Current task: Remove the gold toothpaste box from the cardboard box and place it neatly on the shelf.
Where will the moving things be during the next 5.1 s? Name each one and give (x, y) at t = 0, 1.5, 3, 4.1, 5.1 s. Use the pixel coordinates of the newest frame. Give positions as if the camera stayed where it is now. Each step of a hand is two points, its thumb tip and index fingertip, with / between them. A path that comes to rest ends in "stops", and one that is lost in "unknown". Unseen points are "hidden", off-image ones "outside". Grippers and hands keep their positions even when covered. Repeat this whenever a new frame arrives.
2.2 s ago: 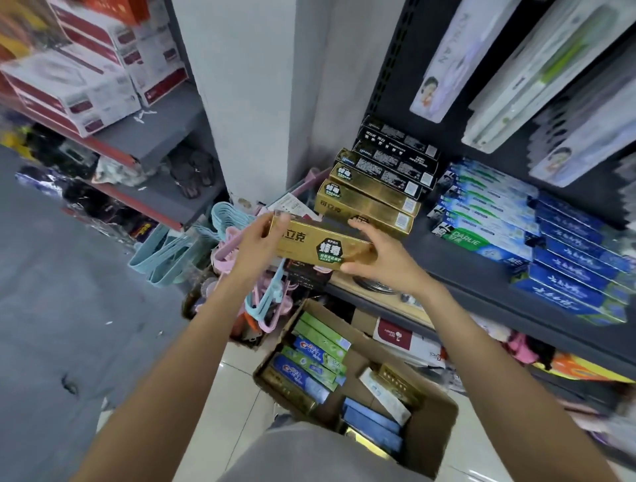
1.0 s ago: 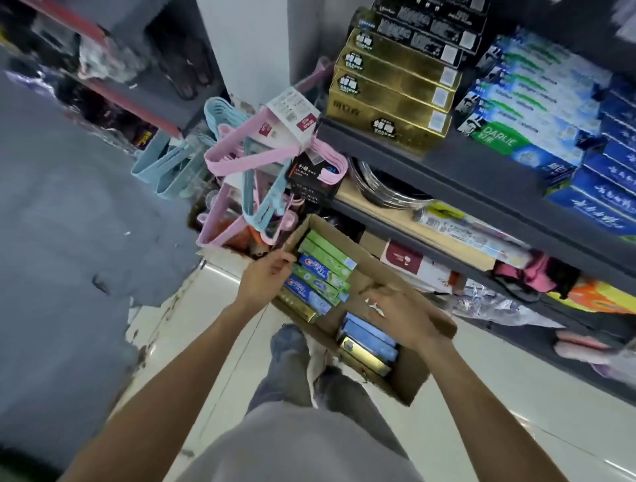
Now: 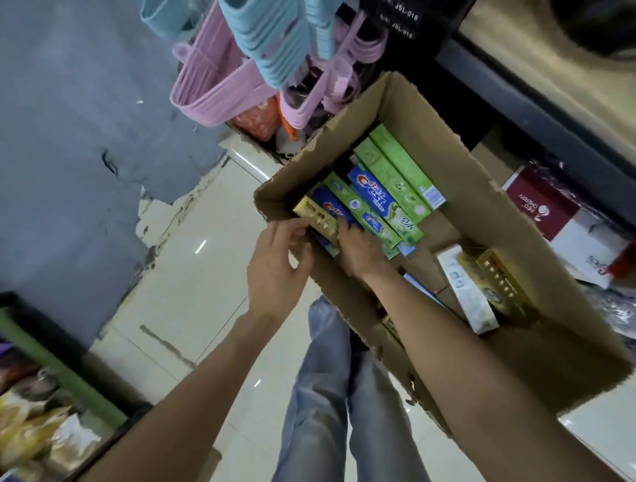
gold toothpaste box: (318, 219) (410, 258) hidden hidden hidden
gold toothpaste box: (507, 286) (558, 366) hidden hidden hidden
left hand: (304, 246)/(306, 221) (389, 261)/(351, 245) unknown
right hand: (341, 250)/(343, 214) (571, 338)/(573, 311) unknown

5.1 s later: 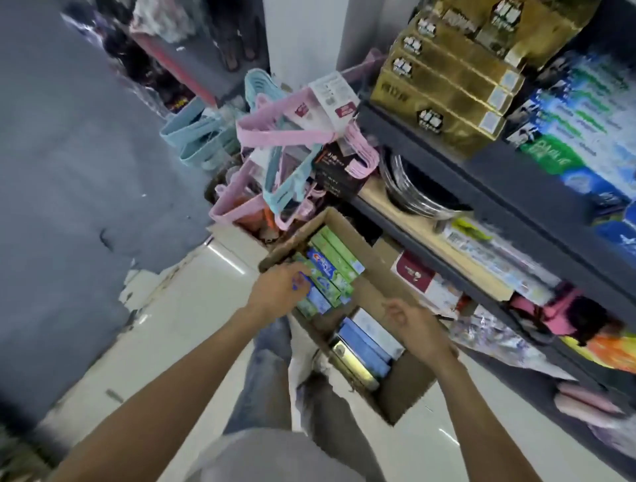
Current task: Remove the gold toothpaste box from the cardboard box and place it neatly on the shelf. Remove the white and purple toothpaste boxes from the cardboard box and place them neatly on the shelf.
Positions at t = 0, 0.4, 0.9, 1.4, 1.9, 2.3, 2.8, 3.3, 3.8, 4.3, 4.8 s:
gold toothpaste box: (355, 365) (355, 365) (342, 345) (374, 353) (380, 255) (466, 18) (490, 13) stops
white and purple toothpaste box: (379, 333) (379, 333) (379, 333) (379, 333) (379, 333) (379, 333) (379, 333) (379, 333) (379, 333) (379, 333) (387, 315)
white and purple toothpaste box: hidden hidden hidden (349, 350) (349, 350) (349, 350) (349, 350) (349, 350) (349, 350) (349, 350) (361, 358)
left hand: (312, 282)/(309, 277) (301, 339)/(303, 325) (301, 328)/(298, 324) (345, 336)/(336, 304) (354, 208)/(351, 195) (391, 74)/(408, 53) (361, 93)/(372, 88) (275, 270)/(274, 260) (322, 326)/(322, 318) (346, 320)/(353, 306) (350, 345)/(360, 342)
right hand: (389, 319)/(384, 311) (356, 358)/(356, 341) (344, 356)/(347, 335) (376, 333)/(371, 308) (407, 290)/(421, 261) (494, 55)/(504, 13) (450, 114)/(443, 97) (369, 288)/(366, 292) (355, 348)/(363, 331) (367, 339)/(375, 326) (375, 328)/(391, 308)

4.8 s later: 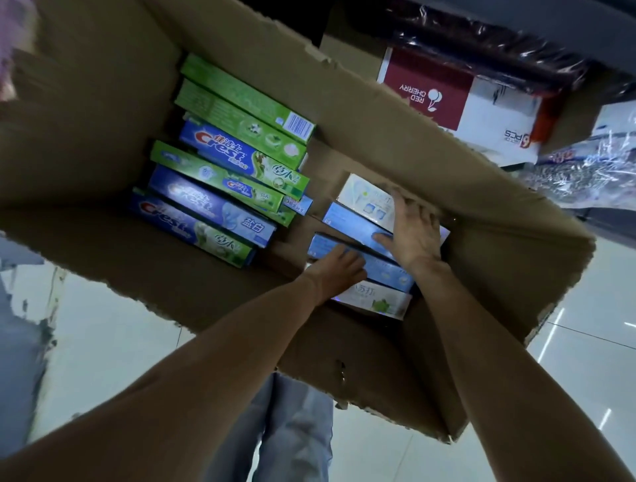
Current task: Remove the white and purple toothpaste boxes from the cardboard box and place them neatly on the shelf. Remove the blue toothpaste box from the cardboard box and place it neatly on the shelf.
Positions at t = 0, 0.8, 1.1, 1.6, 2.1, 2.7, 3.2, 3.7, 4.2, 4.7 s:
white and purple toothpaste box: (386, 209) (421, 289) hidden hidden hidden hidden hidden hidden hidden hidden
white and purple toothpaste box: (364, 295) (288, 257) hidden hidden hidden hidden hidden hidden hidden hidden
left hand: (338, 280)/(356, 266) (267, 302)/(245, 236) unknown
right hand: (375, 234)/(396, 187) (404, 293)/(435, 267) unknown

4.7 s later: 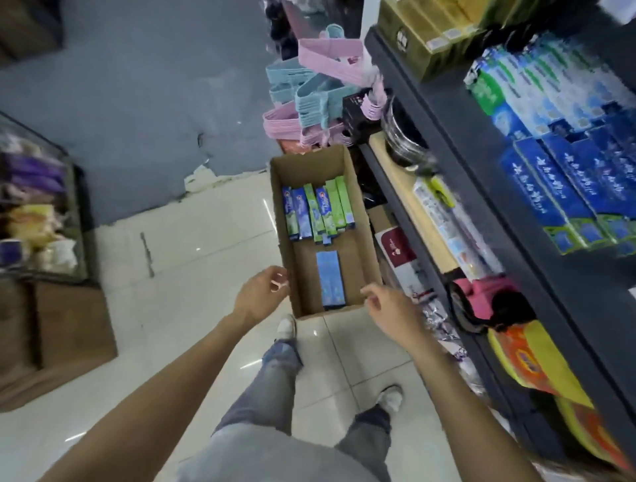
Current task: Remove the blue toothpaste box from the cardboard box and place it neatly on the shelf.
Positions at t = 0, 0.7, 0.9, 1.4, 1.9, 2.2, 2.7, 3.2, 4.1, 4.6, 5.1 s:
blue toothpaste box: (336, 277) (333, 276) (335, 278) (325, 214) (348, 257) (417, 363) outside outside outside stops
blue toothpaste box: (325, 278) (324, 278) (325, 279) (308, 217) (324, 227) (387, 278) outside outside outside outside outside
left hand: (287, 287)/(287, 273) (283, 233)/(276, 218) (283, 235)/(277, 218) (306, 225)/(305, 209) (324, 250)/(331, 214) (382, 296)/(385, 259) outside outside outside outside outside
right hand: (370, 301)/(362, 295) (317, 273)/(330, 249) (319, 277)/(330, 249) (313, 202)/(322, 195) (351, 242)/(355, 242) (431, 346)/(416, 346) outside outside outside outside outside

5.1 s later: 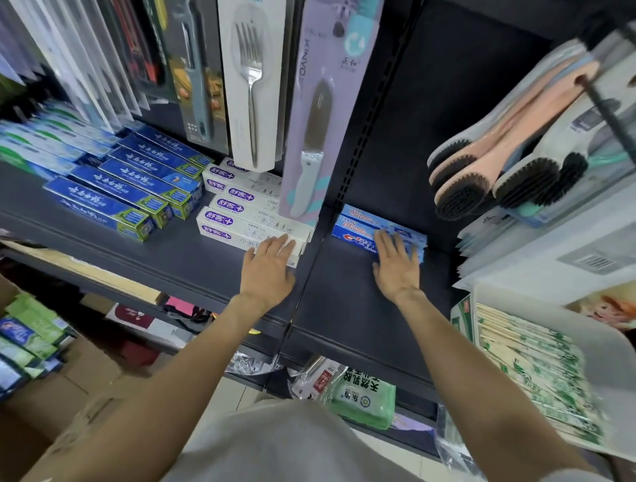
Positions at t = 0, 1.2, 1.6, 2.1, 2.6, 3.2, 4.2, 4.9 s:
blue toothpaste box: outside outside outside outside outside (23, 326) (16, 331) outside
blue toothpaste box: hidden hidden (40, 362) (40, 362) (40, 362) (40, 362) (7, 356) outside
left hand: (291, 267)/(291, 235) outside outside outside outside (24, 364)/(11, 372) (17, 363)/(25, 368) outside
right hand: (377, 261)/(383, 229) (45, 412)/(40, 406) outside outside outside (33, 345)/(42, 323) (18, 353)/(38, 329) outside

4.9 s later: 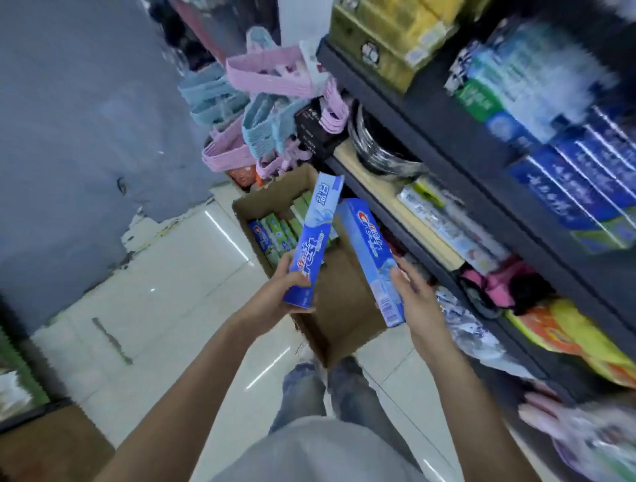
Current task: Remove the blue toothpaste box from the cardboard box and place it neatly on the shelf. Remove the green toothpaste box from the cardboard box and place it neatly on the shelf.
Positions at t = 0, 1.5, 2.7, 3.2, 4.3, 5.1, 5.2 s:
blue toothpaste box: (373, 261) outside outside hidden hidden hidden hidden
blue toothpaste box: (314, 240) outside outside hidden hidden hidden hidden
pair of green and blue toothpaste boxes: (283, 235) (283, 235) (283, 235) (283, 235) (293, 237) (298, 245) (303, 246)
left hand: (319, 286)/(314, 255) outside outside (441, 359)/(432, 346) (265, 264)/(257, 251) (263, 260)/(250, 250) (267, 255)/(256, 248)
right hand: (392, 270)/(386, 260) outside outside (560, 382)/(538, 368) (287, 260)/(282, 232) (303, 262)/(303, 228) (308, 267)/(311, 233)

